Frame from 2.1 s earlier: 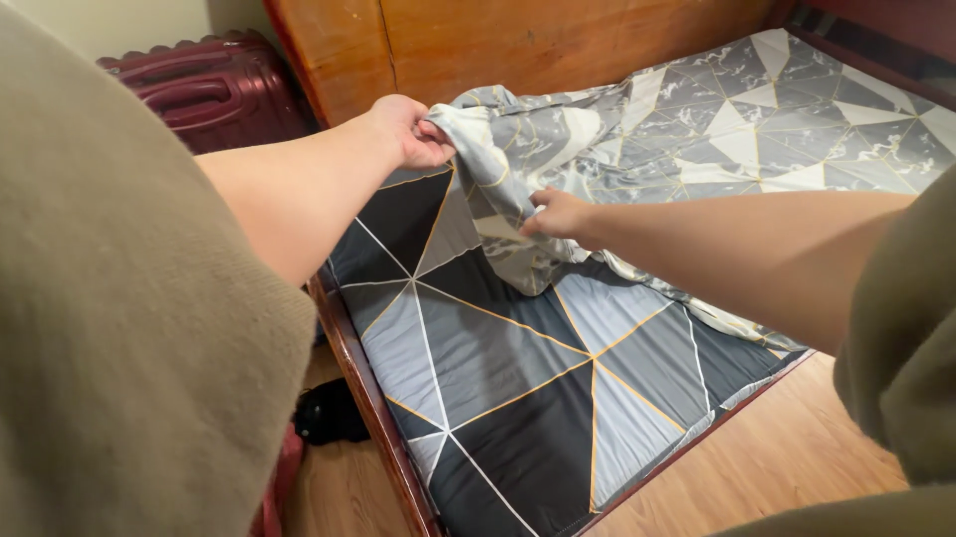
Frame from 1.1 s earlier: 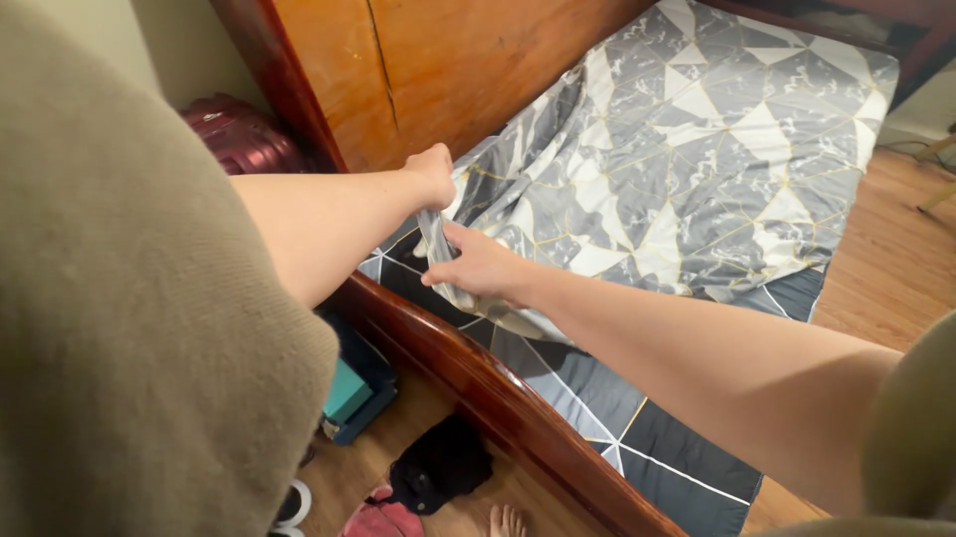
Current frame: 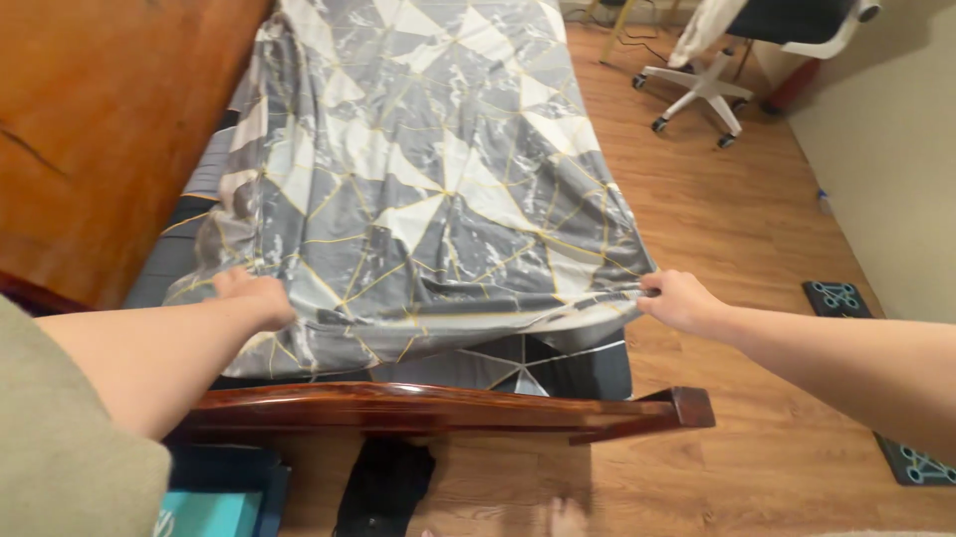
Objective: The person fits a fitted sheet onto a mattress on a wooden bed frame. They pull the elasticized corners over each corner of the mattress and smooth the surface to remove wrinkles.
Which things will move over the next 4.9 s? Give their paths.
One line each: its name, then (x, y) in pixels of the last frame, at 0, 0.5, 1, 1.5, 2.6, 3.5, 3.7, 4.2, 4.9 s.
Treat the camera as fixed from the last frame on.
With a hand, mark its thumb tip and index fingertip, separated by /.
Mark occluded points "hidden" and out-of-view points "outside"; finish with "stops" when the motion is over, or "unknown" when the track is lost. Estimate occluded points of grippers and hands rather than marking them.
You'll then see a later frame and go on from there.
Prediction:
grey and white marble-patterned fitted sheet: (418, 186) (500, 172) (567, 207) (578, 203) (526, 151) (486, 111) (485, 123) (547, 123) (558, 128)
left hand: (285, 316)/(273, 301) (620, 314)/(623, 281) (670, 341)/(659, 329) (626, 356)/(611, 350) (579, 306)/(562, 305) (511, 223)/(472, 201) (491, 238)/(448, 225) (558, 252)/(532, 249) (618, 217)/(614, 202)
right hand: (642, 304)/(643, 294) (677, 308)/(668, 308) (704, 303)/(691, 307) (685, 276)/(678, 281) (553, 191)/(548, 198) (519, 160)/(514, 167) (508, 158)/(504, 165) (533, 179)/(528, 184) (573, 148)/(564, 162)

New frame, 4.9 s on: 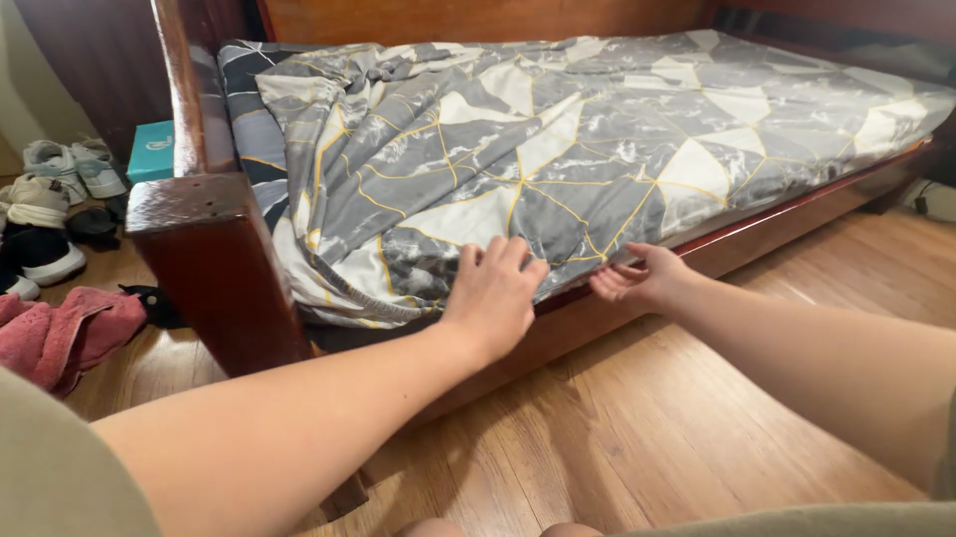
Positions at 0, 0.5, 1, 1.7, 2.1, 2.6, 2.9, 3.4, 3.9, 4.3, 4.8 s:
grey and white marble-patterned fitted sheet: (560, 149) (554, 168) (533, 186) (552, 171) (571, 142) (536, 148) (510, 152) (483, 139) (543, 113) (583, 99) (541, 94)
thin mattress with dark geometric cover: (254, 134) (254, 134) (254, 134) (254, 134) (254, 134) (254, 134) (455, 300) (453, 246) (415, 150) (370, 58) (411, 120)
left hand: (517, 302)/(530, 277) (523, 286)/(531, 287) (512, 302)/(523, 301) (489, 321)/(500, 312) (420, 292)/(426, 278) (364, 305)/(356, 282) (376, 332)/(360, 312) (344, 236)/(343, 222) (283, 107)/(277, 68) outside (291, 126)/(302, 121)
right hand: (629, 247)/(611, 264) (688, 221)/(675, 227) (711, 215)/(692, 226) (687, 250)/(684, 250) (591, 236)/(595, 245) (488, 311)/(472, 315) (439, 302)/(429, 306) (415, 240)/(398, 240) (414, 138)/(404, 149) outside (425, 57)/(406, 40)

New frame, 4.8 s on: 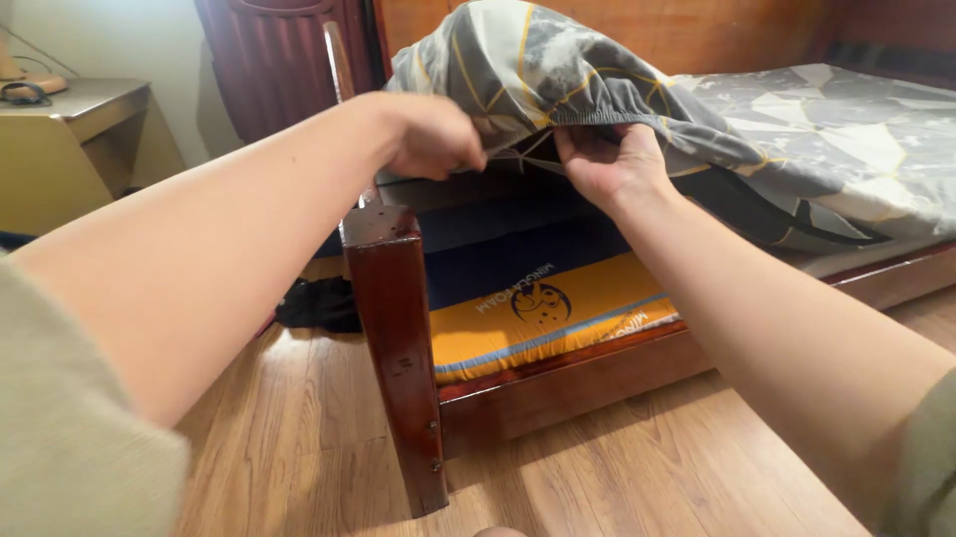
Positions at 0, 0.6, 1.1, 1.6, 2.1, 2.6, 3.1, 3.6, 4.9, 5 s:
grey and white marble-patterned fitted sheet: (732, 127) (752, 134) (771, 130) (725, 165) (734, 163) (746, 177) (639, 186) (711, 203) stops
thin mattress with dark geometric cover: (530, 154) (548, 153) (556, 163) (515, 169) (521, 178) (498, 143) (387, 113) (436, 140) (401, 96) (401, 96)
left hand: (483, 153)/(481, 150) (522, 29)/(508, 69) (514, 48)/(513, 61) (499, 47)/(503, 65) (463, 66)/(466, 98) (395, 47)/(408, 67) (462, 207)/(442, 205) (535, 288)/(531, 304) (446, 231)/(439, 224) (446, 232)/(439, 226)
right hand: (609, 94)/(591, 79) (677, 132)/(661, 156) (682, 159)/(672, 159) (654, 253)/(646, 231) (742, 280)/(742, 282) (731, 265)/(714, 267) (755, 241)/(708, 242) (780, 264)/(766, 287) (597, 347)/(603, 370) (599, 346)/(603, 368)

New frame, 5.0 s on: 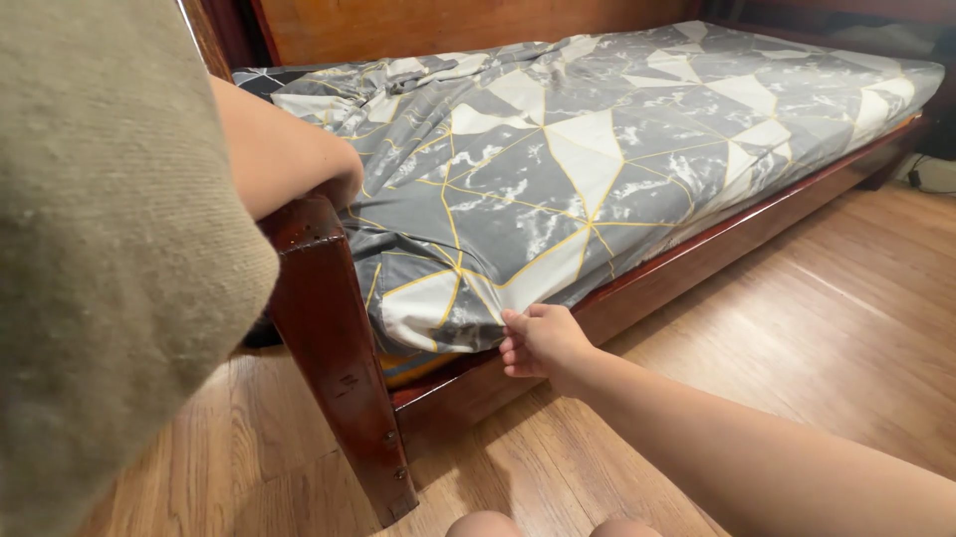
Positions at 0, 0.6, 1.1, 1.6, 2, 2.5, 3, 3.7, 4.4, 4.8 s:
grey and white marble-patterned fitted sheet: (583, 164) (574, 156) (579, 166) (582, 162) (587, 153) (576, 153) (570, 139) (566, 132) (580, 137) (580, 137)
thin mattress with dark geometric cover: (261, 82) (261, 82) (261, 82) (261, 82) (303, 127) (298, 119) (337, 51) stops
left hand: (341, 223)/(334, 218) (361, 221)/(364, 224) (430, 98)/(432, 118) (463, 329)/(478, 325) (463, 319)/(467, 315) (428, 274)/(440, 268) (455, 273)/(452, 266) (416, 279)/(418, 272) (406, 72)/(443, 93) (284, 94)/(292, 72)
right hand: (505, 313)/(510, 334) (387, 315)/(394, 335) (509, 332)/(504, 337) (636, 239)/(622, 248) (677, 205)/(648, 226) (664, 206)/(640, 220) (578, 193)/(587, 217) (538, 225)/(548, 225) (524, 268)/(525, 240) (504, 292)/(512, 261)

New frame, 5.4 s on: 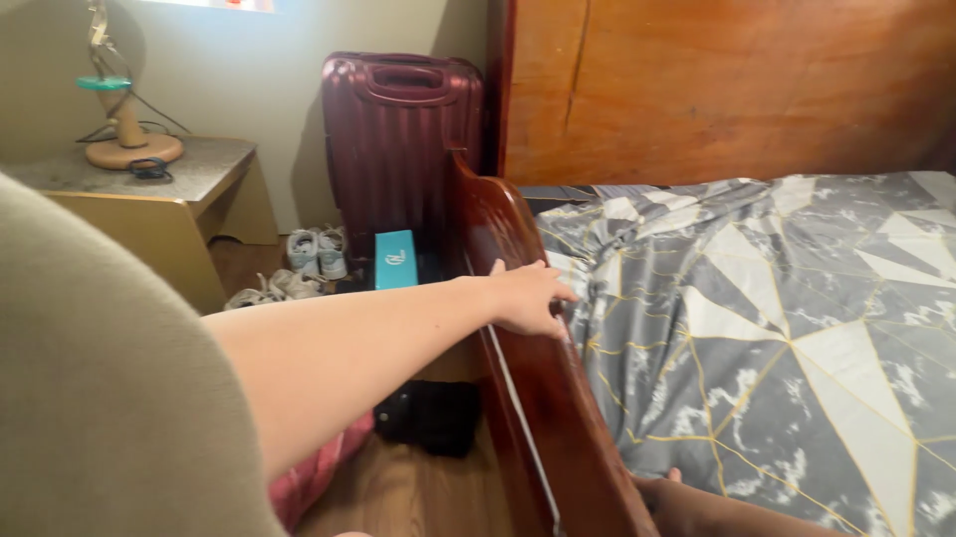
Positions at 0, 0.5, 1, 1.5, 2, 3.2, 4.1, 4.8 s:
grey and white marble-patterned fitted sheet: (777, 328) (777, 328) (777, 328) (777, 328) (777, 328) (730, 330) (715, 202) (690, 217)
thin mattress with dark geometric cover: (556, 197) (556, 197) (556, 197) (556, 197) (556, 197) (555, 250) (555, 209) (638, 133)
left hand: (561, 343)/(574, 303) (461, 206)/(472, 201) (495, 152)/(501, 155) (530, 173)/(537, 177) (553, 234)/(556, 241) (511, 230)/(512, 236) (626, 113)/(627, 116) (631, 77)/(633, 82)
right hand: (643, 528)/(626, 475) (620, 396)/(633, 402) (646, 306)/(642, 326) (652, 285)/(643, 299) (638, 241)/(632, 258) (599, 279)/(607, 293) (542, 56)/(565, 56) (600, 139)/(575, 155)

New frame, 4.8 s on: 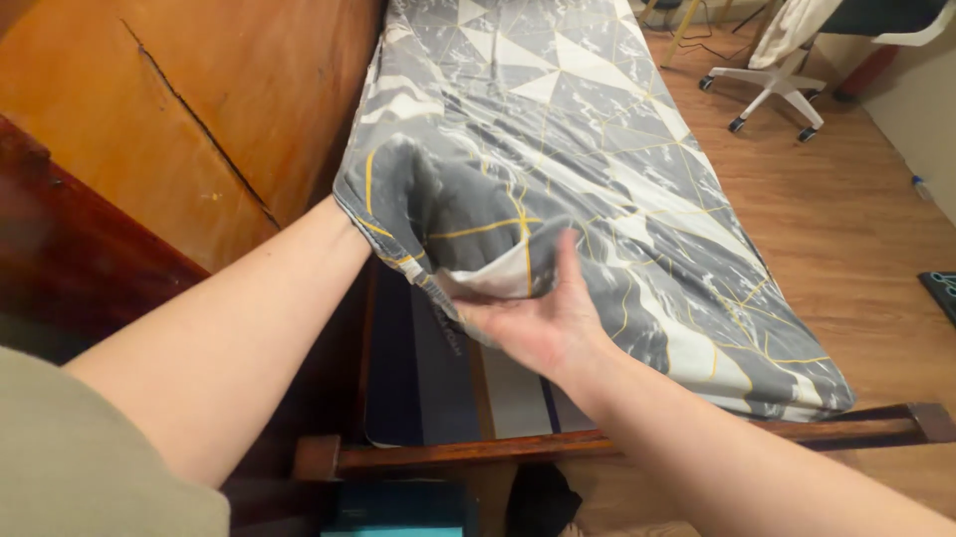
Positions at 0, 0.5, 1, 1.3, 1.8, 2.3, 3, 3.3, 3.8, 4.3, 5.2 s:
grey and white marble-patterned fitted sheet: (575, 194) (569, 178) (558, 192) (563, 194) (537, 183) (523, 180) (540, 234) (520, 231) (520, 231) (512, 232) (607, 202)
thin mattress with dark geometric cover: (575, 194) (567, 178) (555, 191) (560, 192) (530, 180) (516, 178) (539, 234) (520, 231) (520, 231) (512, 232) (608, 204)
left hand: (426, 117)/(452, 126) (368, 144)/(399, 162) (355, 258)/(352, 254) (377, 263)/(379, 262) (382, 189)/(384, 195) (388, 217)/(391, 225) (368, 274)/(367, 292) (380, 328)/(374, 314) (372, 345)/(367, 362) (317, 362)/(323, 366) (480, 118)/(477, 131)
right hand: (555, 239)/(477, 263) (559, 202)/(510, 238) (531, 245)/(507, 273) (547, 250)/(508, 270) (549, 228)/(507, 245) (543, 229)/(508, 231) (473, 319)/(445, 339) (522, 320)/(522, 328) (620, 323)/(644, 342) (606, 340)/(604, 375) (513, 221)/(492, 229)

